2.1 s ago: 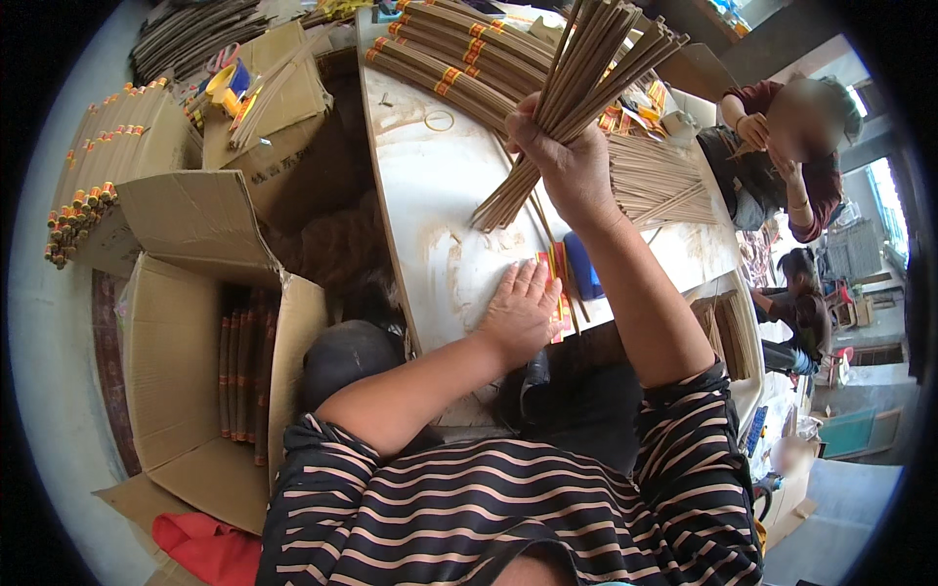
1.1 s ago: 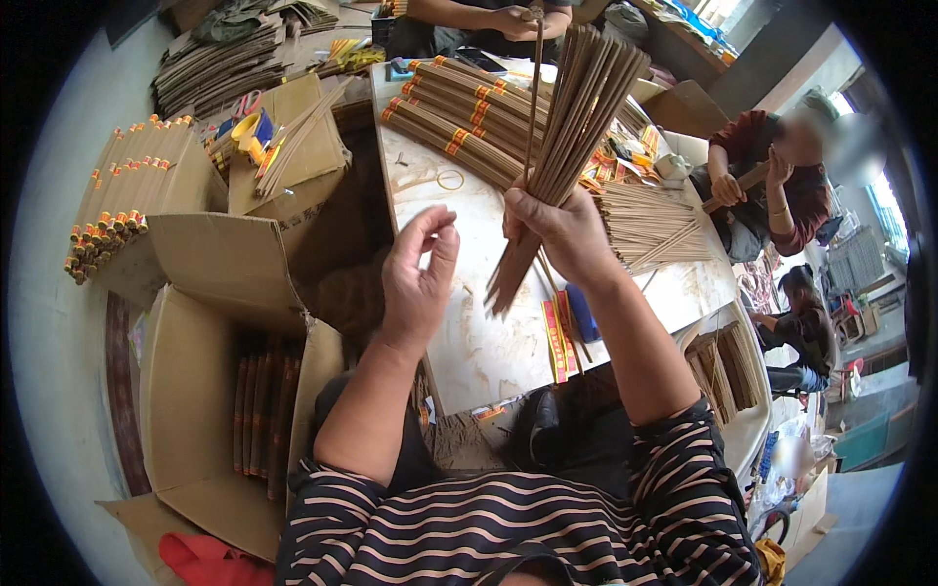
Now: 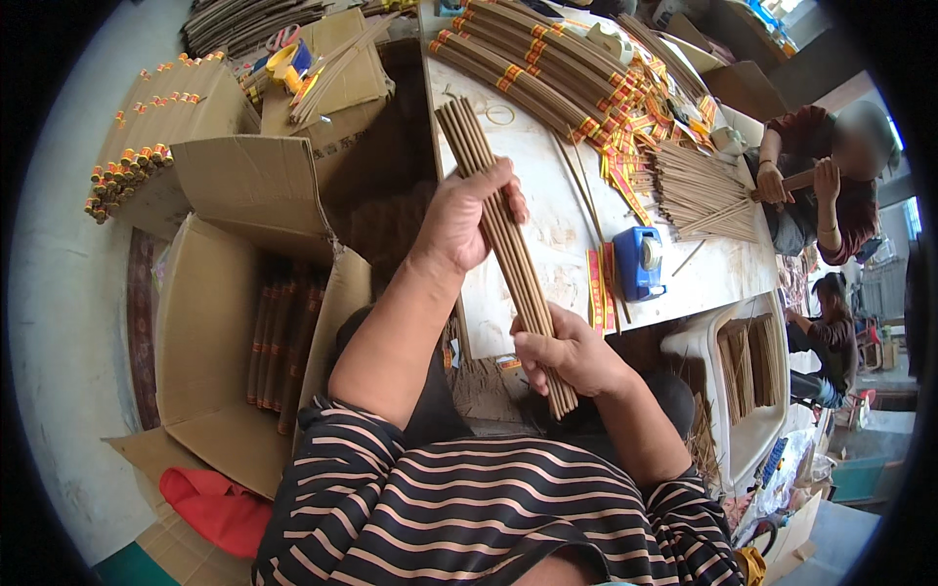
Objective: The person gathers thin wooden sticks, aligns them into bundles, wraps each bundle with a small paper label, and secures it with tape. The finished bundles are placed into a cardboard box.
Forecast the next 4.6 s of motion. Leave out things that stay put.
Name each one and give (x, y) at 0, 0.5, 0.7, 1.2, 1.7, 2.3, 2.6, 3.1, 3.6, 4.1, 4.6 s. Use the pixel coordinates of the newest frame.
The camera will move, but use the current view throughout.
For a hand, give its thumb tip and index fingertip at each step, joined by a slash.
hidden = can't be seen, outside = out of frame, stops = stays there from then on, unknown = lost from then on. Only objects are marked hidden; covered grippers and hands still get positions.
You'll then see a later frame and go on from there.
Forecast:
bundle of thin wooden sticks: (509, 249) (517, 264) (508, 254) (508, 260) (505, 256) (511, 262) (518, 265) (517, 260) (533, 261) (515, 254) (518, 247)
left hand: (503, 157)/(502, 170) (500, 158)/(499, 182) (514, 167)/(508, 185) (507, 164)/(497, 185) (515, 169)/(503, 189) (515, 171)/(506, 190) (517, 169)/(506, 197) (510, 155)/(500, 182) (521, 163)/(522, 191) (503, 151)/(494, 184) (505, 150)/(504, 177)
right hand: (516, 340)/(516, 335) (531, 347)/(529, 354) (508, 337)/(522, 339) (503, 343)/(514, 340) (500, 340)/(515, 335) (503, 344)/(518, 342) (505, 345)/(521, 339) (511, 353)/(522, 346) (530, 352)/(538, 352) (628, 370)/(627, 373) (704, 238)/(702, 220)

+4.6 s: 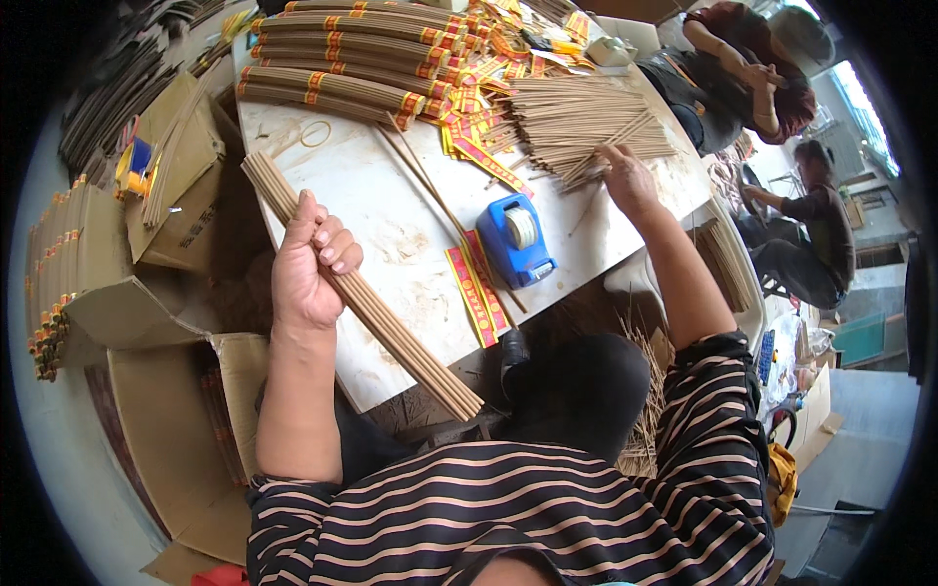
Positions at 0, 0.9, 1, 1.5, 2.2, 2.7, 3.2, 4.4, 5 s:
bundle of thin wooden sticks: (353, 290) (354, 283) (354, 284) (367, 300) (345, 313) (330, 298) (338, 305) (337, 320) (338, 313)
few loose wooden sticks: (613, 142) (496, 194) (489, 197) (347, 280) (323, 265) (301, 291) hidden hidden hidden
left hand: (300, 191)/(310, 222) (307, 189)/(318, 223) (306, 190)/(317, 224) (329, 206)/(350, 224) (297, 221)/(341, 218) (298, 218)/(314, 228) (304, 216)/(311, 232) (290, 213)/(296, 229) (306, 214)/(303, 236)
right hand: (607, 170)/(598, 151) (606, 97)/(593, 81) (607, 87)/(593, 71) (315, 213)/(343, 212) (293, 201)/(325, 215) (349, 369)/(353, 348) (369, 385)/(384, 373) (368, 406)/(385, 396) (367, 402)/(380, 383)

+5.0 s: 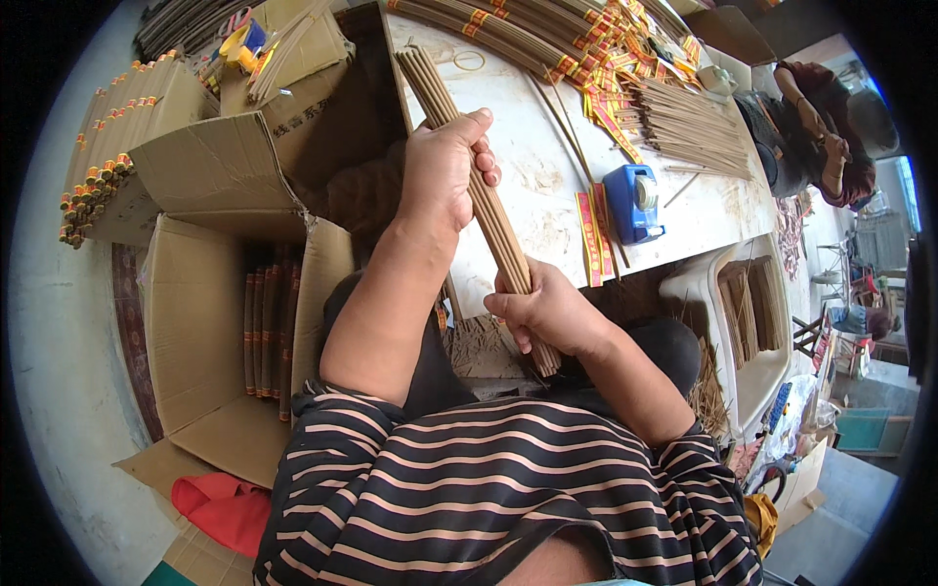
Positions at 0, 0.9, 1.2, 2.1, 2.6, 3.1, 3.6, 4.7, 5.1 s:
bundle of thin wooden sticks: (488, 207) (458, 187) (457, 182) (458, 184) (506, 116) (572, 125) (533, 224) (536, 341) (528, 330)
left hand: (487, 109)/(477, 127) (436, 87)/(429, 102) (440, 86)/(432, 104) (441, 88)/(426, 106) (609, 95)/(560, 80) (673, 146)/(638, 105) (555, 70)/(531, 82) (575, 239)/(541, 277) (559, 230)/(534, 245)
right hand: (484, 304)/(497, 291) (542, 309)/(552, 301) (541, 306)/(550, 300) (540, 303)/(552, 304) (482, 253)/(498, 234) (494, 206)/(502, 170) (515, 327)/(517, 305) (516, 408)/(524, 392) (508, 396)/(522, 387)

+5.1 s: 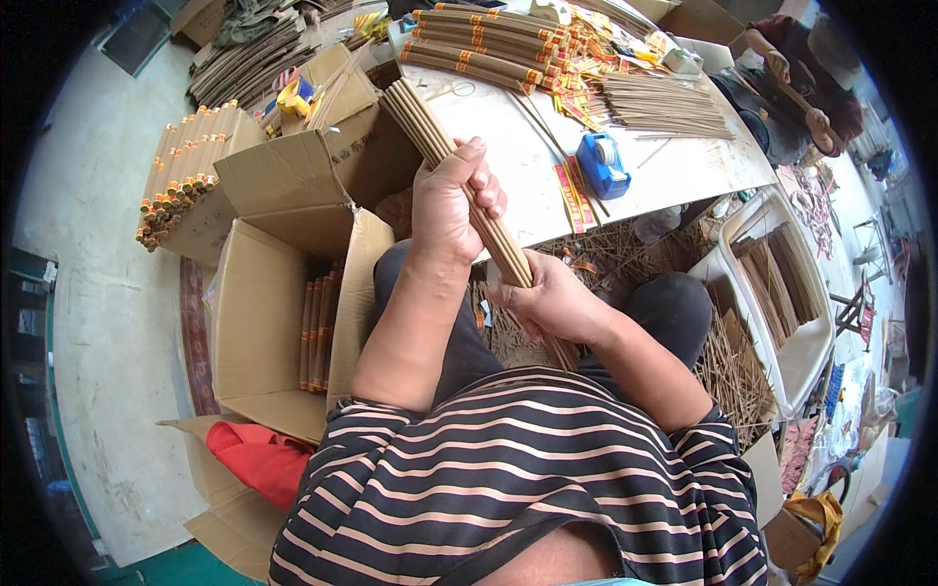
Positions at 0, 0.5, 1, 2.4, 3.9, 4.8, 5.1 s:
bundle of thin wooden sticks: (487, 221) (481, 211) (479, 194) (409, 172) (444, 182) (448, 176) (452, 174)
small bunch of wooden sticks: hidden hidden hidden (537, 235) (529, 144) stops
left hand: (479, 140)/(468, 153) (465, 129)/(459, 149) (472, 134)/(473, 164) (374, 126)/(384, 148) (417, 125)/(423, 143) (435, 123)/(438, 143) (438, 123)/(443, 145)
right hand: (491, 294)/(506, 293) (495, 286)/(504, 277) (488, 260)/(504, 256) (576, 266)/(585, 258) (503, 205)/(490, 225) (475, 250)/(481, 252) (459, 226)/(472, 236)

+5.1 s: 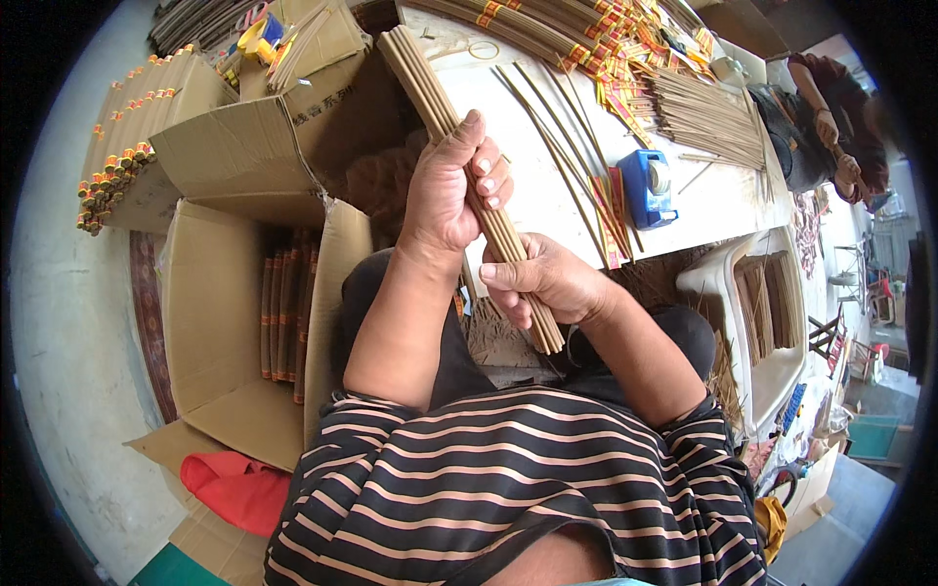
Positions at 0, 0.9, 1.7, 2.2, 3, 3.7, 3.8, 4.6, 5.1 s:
bundle of thin wooden sticks: (481, 195) (478, 199) (472, 201) (475, 208) (476, 204) (527, 116) (556, 123) (486, 179) (488, 211)
single thin wooden stick: (555, 155) (555, 155) (561, 154) (462, 161) hidden hidden hidden hidden hidden
left hand: (469, 113)/(470, 146) (466, 115)/(466, 151) (434, 116)/(462, 148) (432, 115)/(458, 150) (426, 116)/(458, 146) (609, 155)/(577, 161) (617, 167)/(592, 165) (458, 38)/(457, 89) (507, 82)/(480, 132)
right hand: (482, 270)/(496, 281) (488, 276)/(504, 274) (580, 198)/(589, 201) (525, 264)/(514, 227) (518, 274)/(502, 236) (485, 227)/(490, 196) (494, 198)/(501, 147) (509, 267)/(533, 260) (517, 271)/(545, 260)

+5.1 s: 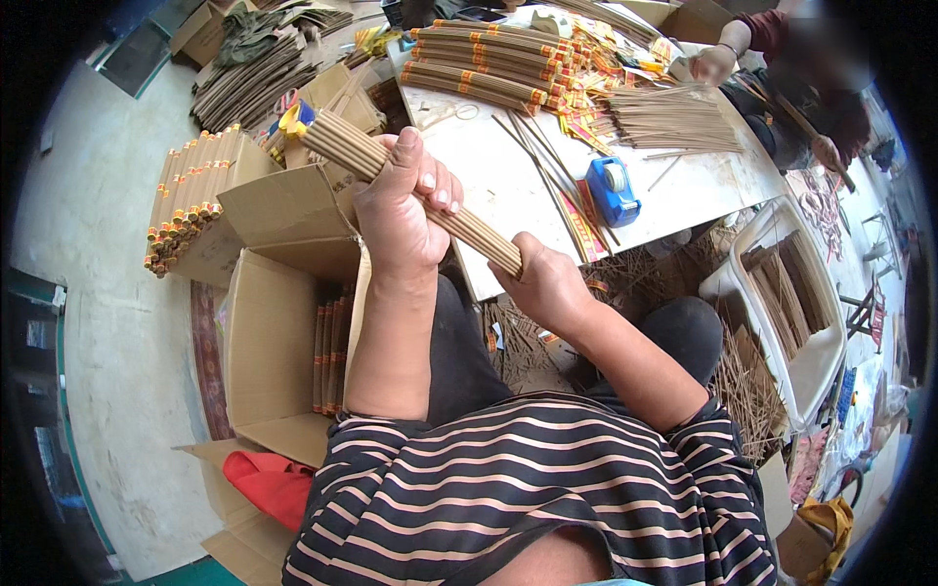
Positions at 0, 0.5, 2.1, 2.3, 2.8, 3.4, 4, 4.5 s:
bundle of thin wooden sticks: (444, 212) (430, 175) (453, 141) (453, 150) (479, 164) (481, 156) (433, 224) (469, 224)
left hand: (408, 131)/(408, 159) (417, 100)/(404, 129) (490, 94)/(461, 117) (505, 137)/(480, 151) (531, 187)/(510, 197) (533, 190)/(517, 200) (473, 238)/(452, 256) (499, 251)/(481, 263)
right hand: (494, 267)/(516, 257) (459, 248)/(474, 237) (471, 231)/(482, 223) (473, 253)/(485, 251) (486, 248)/(485, 237) (479, 264)/(477, 254) (600, 234)/(601, 230) (596, 187)/(590, 179)

